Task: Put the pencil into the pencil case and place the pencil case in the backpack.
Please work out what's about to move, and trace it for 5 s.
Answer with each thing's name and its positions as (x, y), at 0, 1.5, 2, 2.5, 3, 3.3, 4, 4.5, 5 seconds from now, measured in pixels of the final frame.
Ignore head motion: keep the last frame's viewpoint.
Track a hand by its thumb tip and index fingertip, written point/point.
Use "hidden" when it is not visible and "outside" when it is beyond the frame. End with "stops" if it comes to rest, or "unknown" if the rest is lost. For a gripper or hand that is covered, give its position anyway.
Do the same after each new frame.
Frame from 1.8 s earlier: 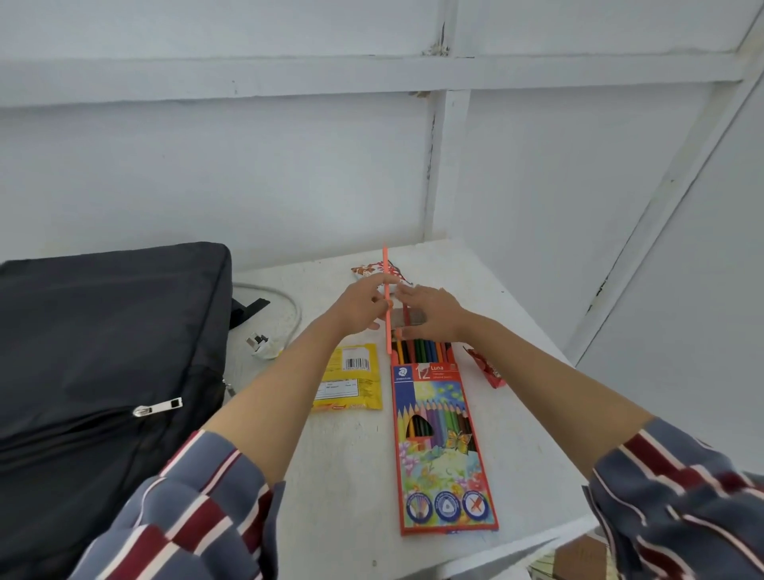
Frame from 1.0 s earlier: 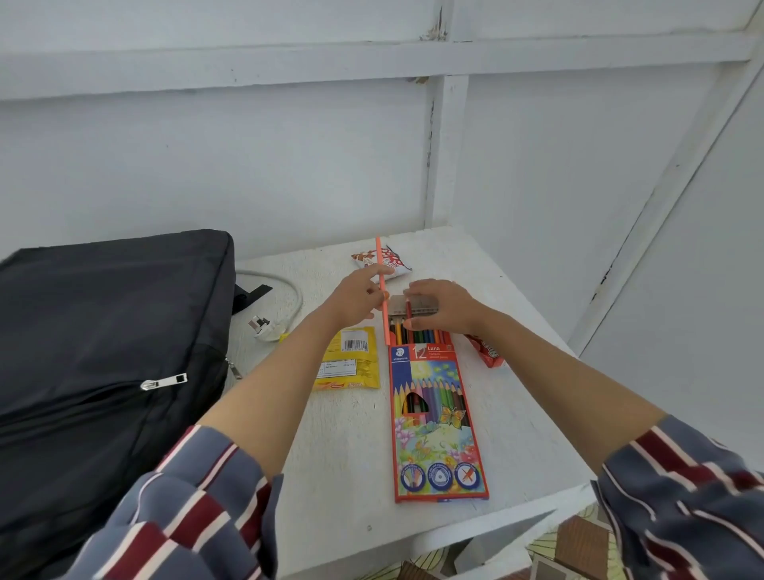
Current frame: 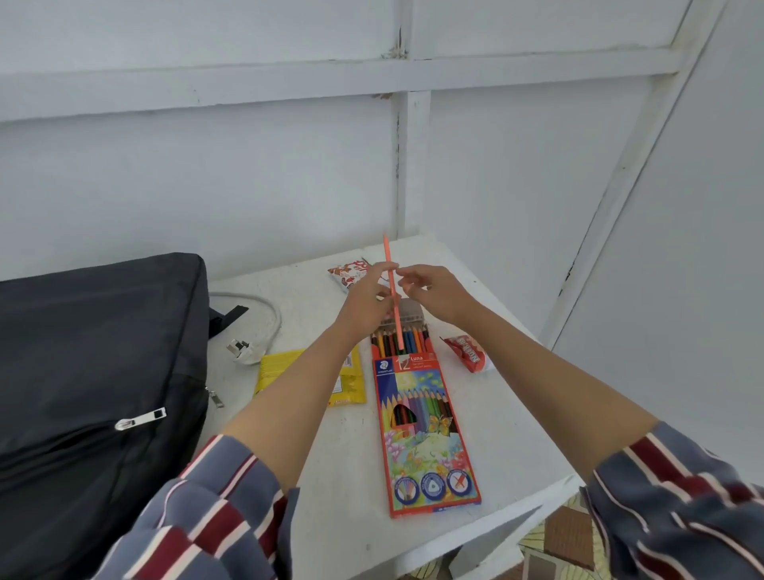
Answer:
orange pencil: (394, 293) (396, 331) (398, 339) (402, 340) (403, 335) (401, 334) (399, 339) stops
left hand: (392, 297)/(399, 266) (377, 334)/(376, 307) (378, 332)/(375, 308) (380, 328)/(375, 310) (387, 338)/(377, 320) (386, 338)/(379, 324) (386, 336)/(375, 320) (387, 331)/(379, 317) (392, 338)/(397, 322)
right hand: (407, 284)/(397, 271) (385, 319)/(386, 284) (391, 343)/(386, 307) (399, 340)/(395, 312) (398, 337)/(398, 309) (395, 330)/(394, 302) (396, 345)/(392, 320) (404, 344)/(404, 321) (407, 347)/(411, 325)

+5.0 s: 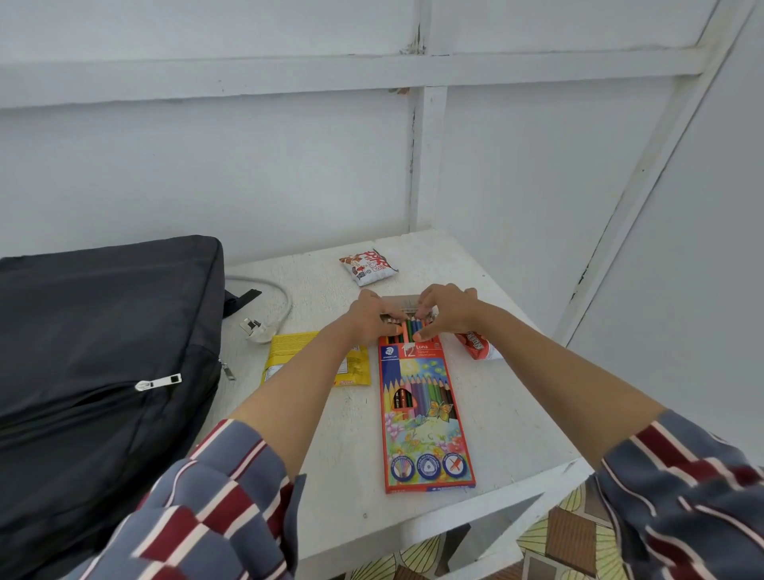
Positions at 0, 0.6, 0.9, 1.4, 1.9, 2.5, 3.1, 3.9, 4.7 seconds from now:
red colored-pencil box: (421, 401) (419, 402) (411, 395) (409, 391) (405, 389) (402, 384) (387, 383) (386, 374) (381, 375)
left hand: (399, 326)/(404, 311) (397, 333)/(394, 300) (388, 304)/(384, 299) (382, 319)/(384, 307) (387, 317)/(385, 313) (433, 363)/(390, 313) (428, 373)/(393, 299) (419, 383)/(386, 302) (414, 381)/(382, 301)
right hand: (413, 334)/(418, 315) (422, 316)/(416, 283) (418, 287)/(414, 286) (415, 320)/(406, 301) (408, 322)/(393, 308) (414, 323)/(403, 307) (426, 331)/(422, 290) (423, 331)/(410, 308) (414, 331)/(399, 314)

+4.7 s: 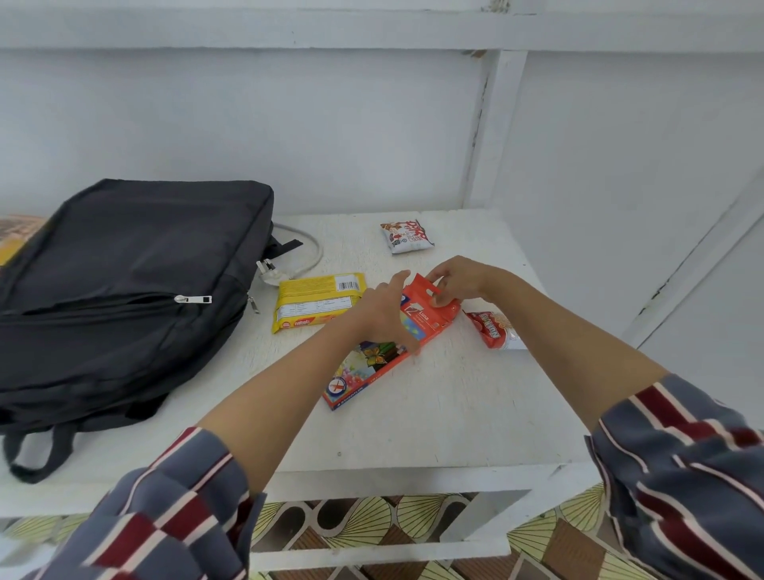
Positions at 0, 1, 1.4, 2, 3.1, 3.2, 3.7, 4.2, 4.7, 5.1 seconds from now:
red colored-pencil box: (392, 340) (387, 342) (383, 343) (377, 314) (372, 320) (372, 320) (348, 343) (255, 379) (190, 350) (181, 357)
black backpack: (134, 299) (134, 299) (134, 299) (134, 299) (134, 299) (134, 299) (134, 299) (152, 281) (176, 282) (185, 281)
left hand: (421, 352)/(408, 270) (420, 358)/(405, 269) (403, 371)/(394, 279) (395, 345)/(379, 258) (378, 355)/(380, 267) (375, 359)/(379, 269) (291, 376)/(306, 320) (108, 386)/(129, 354) (21, 309)/(59, 307) (96, 309)/(98, 246)
right hand: (432, 305)/(423, 287) (418, 306)/(423, 295) (420, 305)/(426, 298) (413, 262)/(412, 263) (396, 288)/(399, 274) (397, 288)/(401, 276) (393, 320)/(388, 306) (296, 364)/(312, 345) (240, 354)/(231, 334) (224, 348)/(219, 335)

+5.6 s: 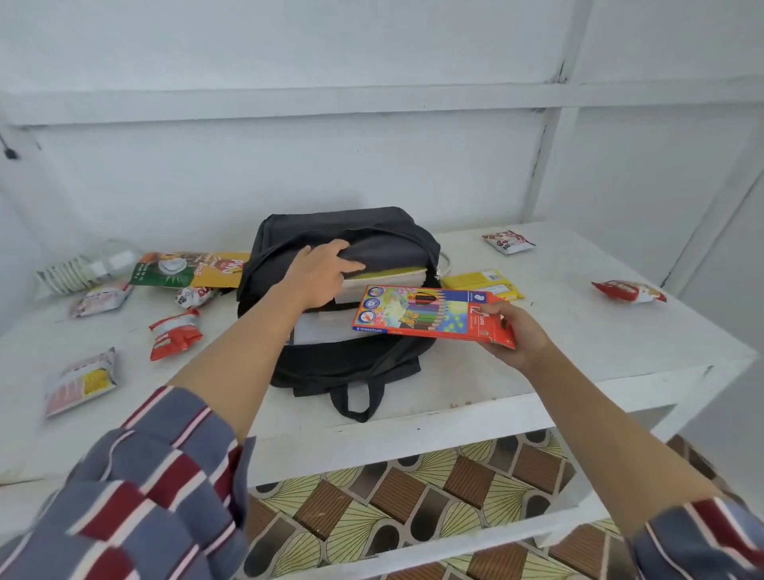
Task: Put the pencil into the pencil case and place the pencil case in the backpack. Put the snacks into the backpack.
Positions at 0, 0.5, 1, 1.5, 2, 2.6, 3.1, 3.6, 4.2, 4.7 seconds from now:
red colored-pencil box: (432, 313) (429, 289) (394, 275) (387, 268) (385, 264) (382, 270) (381, 267) hidden hidden hidden
black backpack: (343, 297) (350, 300) (351, 300) (354, 301) (358, 307) (361, 308) (359, 306) (365, 296) (410, 285) (410, 285)
yellow and green Pina biscuit pouch: (191, 269) (191, 269) (191, 269) (191, 269) (191, 269) (191, 269) (191, 269) (191, 269) (194, 271) (216, 274)
left hand: (339, 268)/(364, 259) (367, 266)/(372, 235) (363, 246)/(366, 219) (360, 247)/(366, 222) (359, 254)/(365, 229) (360, 262)/(367, 238) (356, 269)/(366, 245) (297, 234)/(304, 235) (144, 292)/(148, 273) (155, 277)/(162, 258)
right hand: (476, 307)/(468, 299) (447, 293)/(465, 289) (397, 282)/(459, 275) (382, 296)/(372, 277) (376, 283)/(370, 265) (379, 283)/(375, 257) (389, 284)/(379, 264) (320, 252)/(304, 235) (181, 262)/(175, 244) (202, 262)/(193, 250)

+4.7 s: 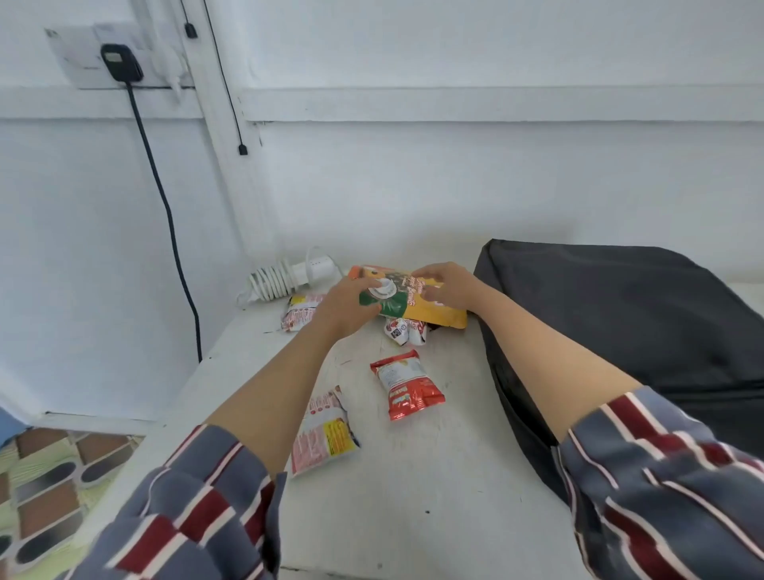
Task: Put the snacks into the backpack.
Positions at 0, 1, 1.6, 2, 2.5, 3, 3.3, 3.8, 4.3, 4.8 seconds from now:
black backpack: (633, 353) (633, 353) (633, 353) (633, 353) (633, 353) (633, 353) (534, 320) (523, 331) (524, 332) (530, 337)
yellow and green Pina biscuit pouch: (409, 298) (409, 301) (409, 288) (406, 266) (465, 280) (694, 407) outside outside outside outside
left hand: (379, 306)/(383, 283) (370, 310)/(372, 280) (361, 291)/(368, 263) (353, 257)/(358, 228) (429, 262)/(428, 231) (646, 375)/(602, 304) (722, 518)/(703, 431) (629, 377)/(653, 382) (618, 392)/(642, 392) (646, 392)/(646, 339)
right hand: (426, 294)/(412, 275) (412, 284)/(401, 267) (419, 270)/(406, 253) (423, 248)/(409, 228) (491, 265)/(475, 238) (733, 400)/(724, 350) outside outside outside outside

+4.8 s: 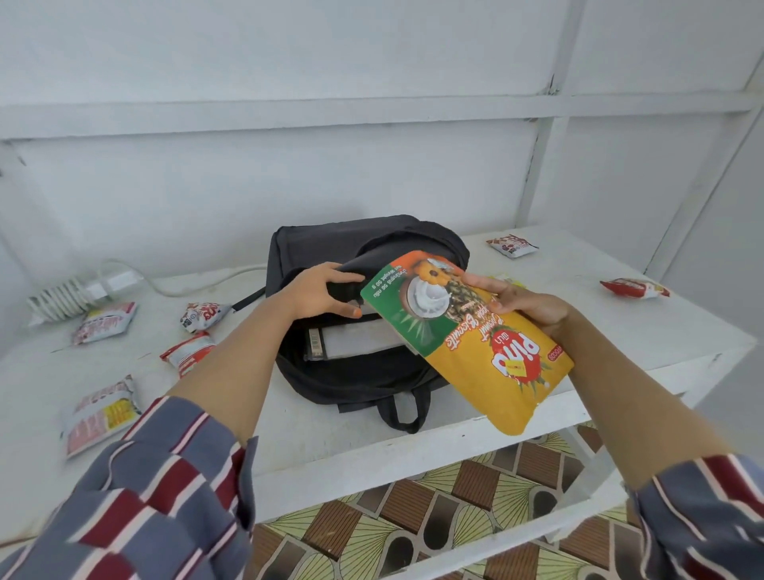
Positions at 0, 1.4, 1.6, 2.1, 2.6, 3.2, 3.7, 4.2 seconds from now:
black backpack: (364, 309) (372, 306) (374, 309) (378, 311) stops
yellow and green Pina biscuit pouch: (468, 332) (386, 327) (370, 315) (334, 293) (331, 288) (330, 282) (329, 282) (328, 291)
left hand: (361, 309)/(366, 275) (356, 246)/(353, 249) (355, 247)/(356, 247) (345, 271)/(345, 238) (343, 265)/(348, 233) (342, 264)/(346, 236) (343, 270)/(346, 243) (346, 278)/(350, 258)
right hand: (497, 316)/(452, 283) (403, 308)/(390, 282) (379, 294)/(374, 270) (345, 264)/(357, 254) (340, 319)/(328, 280) (329, 313)/(315, 282) (325, 310)/(311, 280) (330, 293)/(326, 274)

